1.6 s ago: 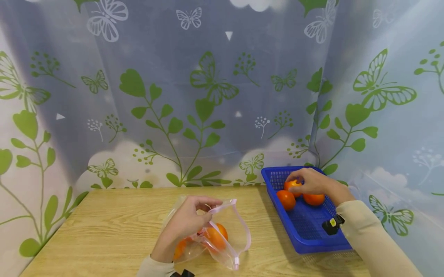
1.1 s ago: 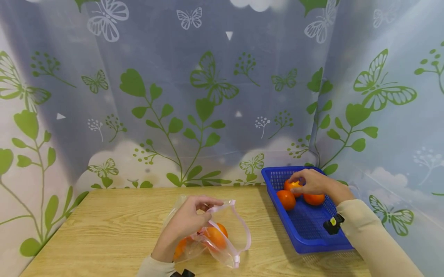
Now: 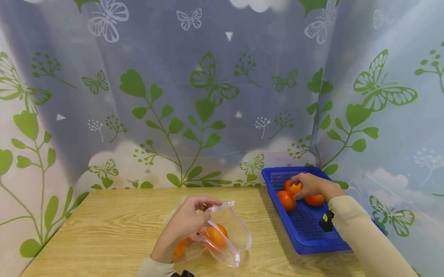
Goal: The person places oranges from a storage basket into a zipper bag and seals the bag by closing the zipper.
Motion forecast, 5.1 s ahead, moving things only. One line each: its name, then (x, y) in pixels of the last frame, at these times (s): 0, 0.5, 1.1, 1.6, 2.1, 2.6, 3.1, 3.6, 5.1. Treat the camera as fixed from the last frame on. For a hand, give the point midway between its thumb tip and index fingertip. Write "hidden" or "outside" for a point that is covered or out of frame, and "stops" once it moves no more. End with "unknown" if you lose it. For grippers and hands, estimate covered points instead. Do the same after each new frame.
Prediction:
orange: (286, 201) (286, 201) (286, 201) (290, 204) (293, 206) (293, 207) (292, 200) (291, 196) (270, 206)
right hand: (288, 190) (284, 193) (280, 196) (280, 198) (282, 202) (283, 201) (282, 194) (282, 192) (262, 202)

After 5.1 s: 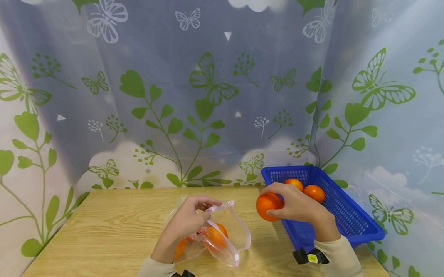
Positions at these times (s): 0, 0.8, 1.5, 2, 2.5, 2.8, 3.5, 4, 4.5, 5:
orange: (269, 206) (257, 213) (256, 215) (256, 215) (253, 216) (252, 217) (248, 219) (245, 222) (240, 225) (238, 227)
right hand: (262, 202) (250, 209) (248, 211) (248, 211) (246, 211) (245, 212) (241, 215) (237, 218) (234, 220) (232, 223)

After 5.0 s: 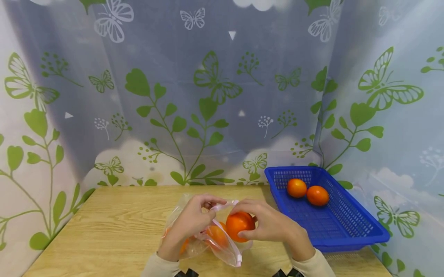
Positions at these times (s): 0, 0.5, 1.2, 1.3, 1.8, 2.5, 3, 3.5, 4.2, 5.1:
clear zipper bag with pink seal: (212, 232) (211, 233) (208, 233) (208, 232) (207, 230) (207, 230) (206, 230) (205, 230) (203, 231) (206, 234)
orange: (240, 226) (236, 230) (231, 233) (232, 233) (230, 228) (227, 226) (224, 235) (221, 238) (220, 246) (220, 246)
left hand: (222, 203) (222, 202) (219, 201) (219, 200) (216, 197) (216, 197) (215, 194) (215, 193) (215, 195) (218, 201)
right hand: (234, 222) (230, 226) (224, 228) (224, 228) (224, 222) (222, 219) (221, 223) (221, 226) (219, 220) (225, 220)

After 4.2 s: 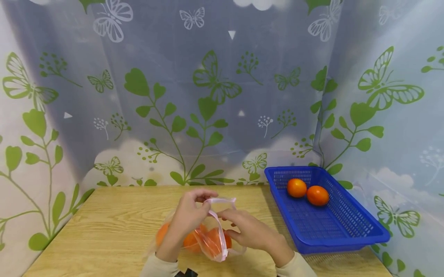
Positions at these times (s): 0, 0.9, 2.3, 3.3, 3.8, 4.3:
left hand: (215, 196) (218, 201) stops
right hand: (219, 220) (225, 220) (250, 199) (263, 193) (265, 191) (270, 187)

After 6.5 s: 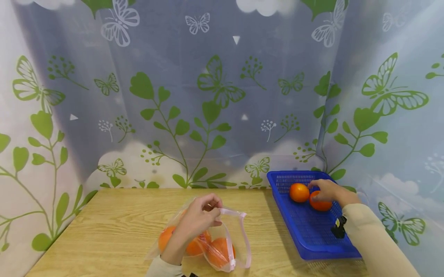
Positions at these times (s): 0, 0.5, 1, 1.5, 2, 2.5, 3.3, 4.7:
orange: (321, 202) (320, 203) (322, 206) (323, 208) (320, 203) (317, 200) (306, 196) (278, 197)

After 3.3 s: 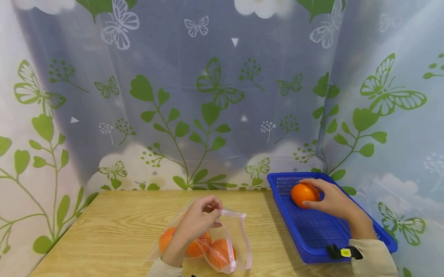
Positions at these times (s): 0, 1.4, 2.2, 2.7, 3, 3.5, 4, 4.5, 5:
orange: (305, 195) (276, 198) (272, 200) (270, 203) (267, 205) (263, 209) (260, 211) (258, 214) (256, 218)
right hand: (296, 190) (273, 192) (268, 195) (266, 198) (263, 201) (259, 204) (256, 207) (254, 210) (252, 213)

